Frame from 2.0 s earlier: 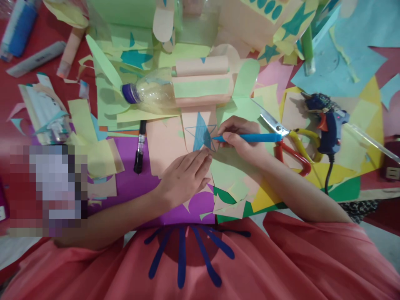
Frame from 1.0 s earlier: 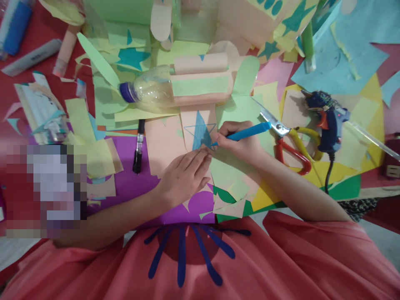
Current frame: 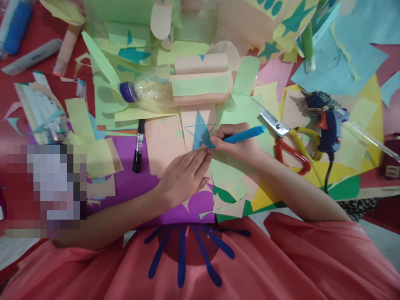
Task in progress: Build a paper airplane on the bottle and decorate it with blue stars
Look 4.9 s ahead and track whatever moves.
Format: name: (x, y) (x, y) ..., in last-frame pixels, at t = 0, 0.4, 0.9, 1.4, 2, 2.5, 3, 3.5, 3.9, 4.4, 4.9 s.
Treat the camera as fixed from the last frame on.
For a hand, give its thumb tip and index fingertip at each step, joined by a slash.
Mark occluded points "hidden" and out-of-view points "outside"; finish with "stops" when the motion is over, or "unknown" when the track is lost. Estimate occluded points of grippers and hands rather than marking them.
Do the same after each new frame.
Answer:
blue marker: (240, 136) (240, 135) (241, 134) (242, 133) (242, 135) (253, 129) (245, 134) (243, 137) (248, 133) (248, 133) (243, 138)
right hand: (209, 138)/(225, 148) (209, 139)/(224, 147) (212, 138)/(226, 148) (214, 140)/(227, 148) (216, 141)/(227, 149) (220, 129)/(227, 143) (221, 132)/(223, 139) (219, 134)/(222, 139) (228, 128)/(232, 137) (227, 129)/(230, 138) (221, 133)/(224, 138)

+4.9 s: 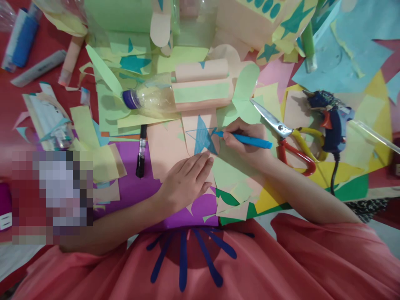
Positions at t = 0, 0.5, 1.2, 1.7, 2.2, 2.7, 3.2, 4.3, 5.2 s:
blue marker: (245, 140) (244, 140) (243, 140) (245, 139) (240, 142) (244, 138) (239, 140) (237, 139) (253, 134)
right hand: (222, 136)/(226, 140) (221, 136)/(223, 141) (222, 135)/(224, 141) (224, 132)/(225, 139) (216, 138)/(221, 142) (222, 132)/(223, 137) (216, 137)/(221, 139) (214, 136)/(217, 137) (230, 127)/(232, 137)

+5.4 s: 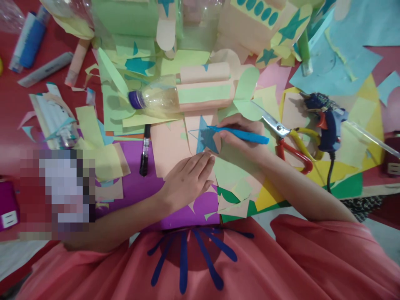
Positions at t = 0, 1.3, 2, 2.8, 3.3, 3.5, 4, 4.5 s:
blue marker: (239, 134) (219, 125) (220, 125) (220, 125) (221, 123) stops
right hand: (220, 133)/(220, 134) (198, 125)/(204, 133) (201, 125)/(207, 132) (202, 127)/(209, 133) (204, 124)/(209, 130) (203, 126)/(211, 132) stops

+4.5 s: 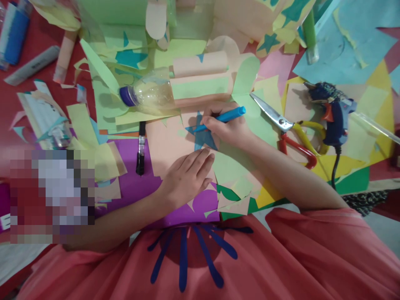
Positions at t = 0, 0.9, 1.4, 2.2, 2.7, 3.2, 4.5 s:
blue marker: (222, 118) (222, 120) (224, 118) (225, 118) (226, 116) (225, 117) (268, 99)
plastic bottle airplane with paper wings: (189, 89) (189, 89) (189, 89) (189, 89) (189, 89) (189, 89) (198, 93)
left hand: (209, 173)/(212, 156) (209, 173)/(212, 155) (209, 173)/(212, 156) (209, 173)/(212, 156) (209, 173)/(212, 156) (209, 173)/(212, 156) (201, 168)/(209, 151)
right hand: (202, 121)/(211, 127) (201, 125)/(213, 129) (205, 117)/(214, 125) (205, 118)/(213, 126) (207, 115)/(215, 125) (207, 115)/(214, 125) (238, 110)/(247, 94)

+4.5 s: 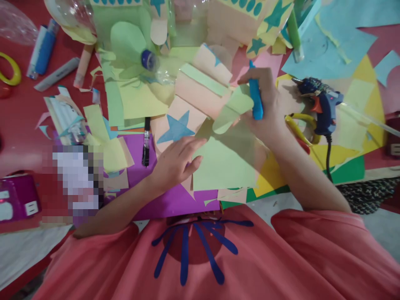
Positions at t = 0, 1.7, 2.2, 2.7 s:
blue marker: (255, 92) (295, 82) (250, 100) (254, 111)
plastic bottle airplane with paper wings: (195, 89) (212, 103) (217, 94) (203, 96)
left hand: (200, 157)/(207, 142) (181, 141)/(176, 111) (187, 142)/(173, 116) unknown
right hand: (230, 103)/(238, 89) (277, 85)/(288, 64) (221, 126)/(238, 87) (234, 125)/(242, 96)

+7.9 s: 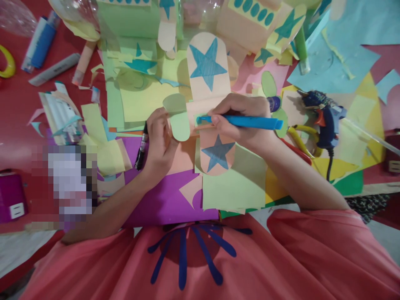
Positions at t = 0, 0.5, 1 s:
blue marker: (242, 122) (253, 121) (248, 123)
right hand: (211, 117)/(214, 127) (214, 125)/(219, 125) (213, 125)/(216, 128)

